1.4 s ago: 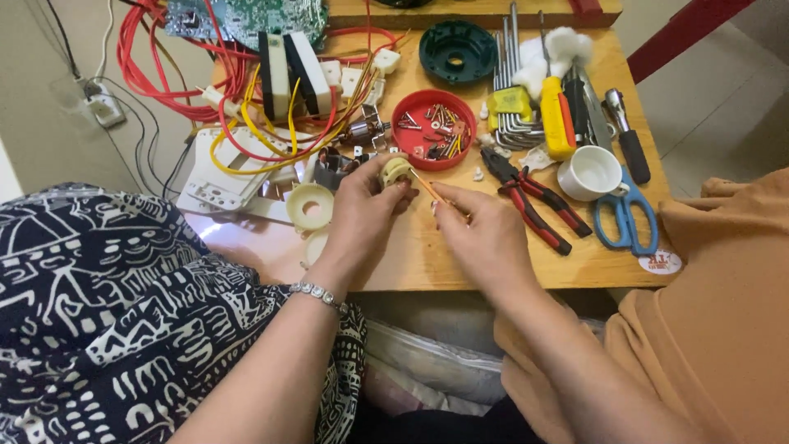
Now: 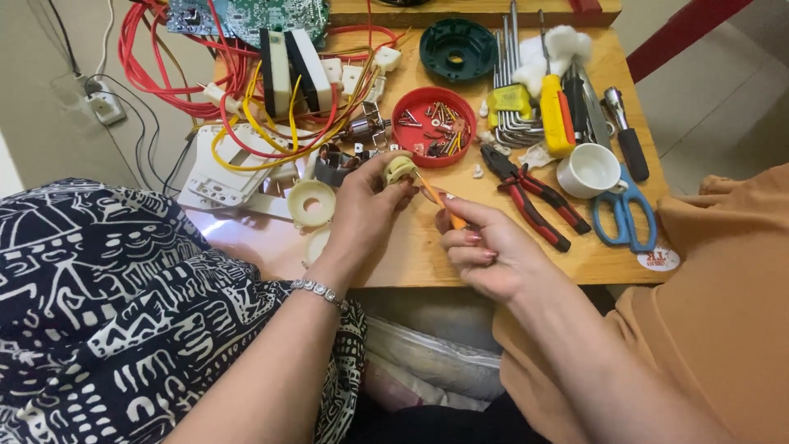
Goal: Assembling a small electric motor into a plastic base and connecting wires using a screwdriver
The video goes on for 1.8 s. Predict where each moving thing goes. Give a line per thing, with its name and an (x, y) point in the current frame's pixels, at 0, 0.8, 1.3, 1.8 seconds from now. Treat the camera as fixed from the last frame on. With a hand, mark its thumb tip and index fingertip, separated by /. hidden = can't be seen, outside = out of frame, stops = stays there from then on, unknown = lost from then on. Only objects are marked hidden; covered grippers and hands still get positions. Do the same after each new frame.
right hand: (446, 202)/(439, 204) (437, 209)/(431, 188) (438, 211)/(431, 187) (439, 214)/(427, 182)

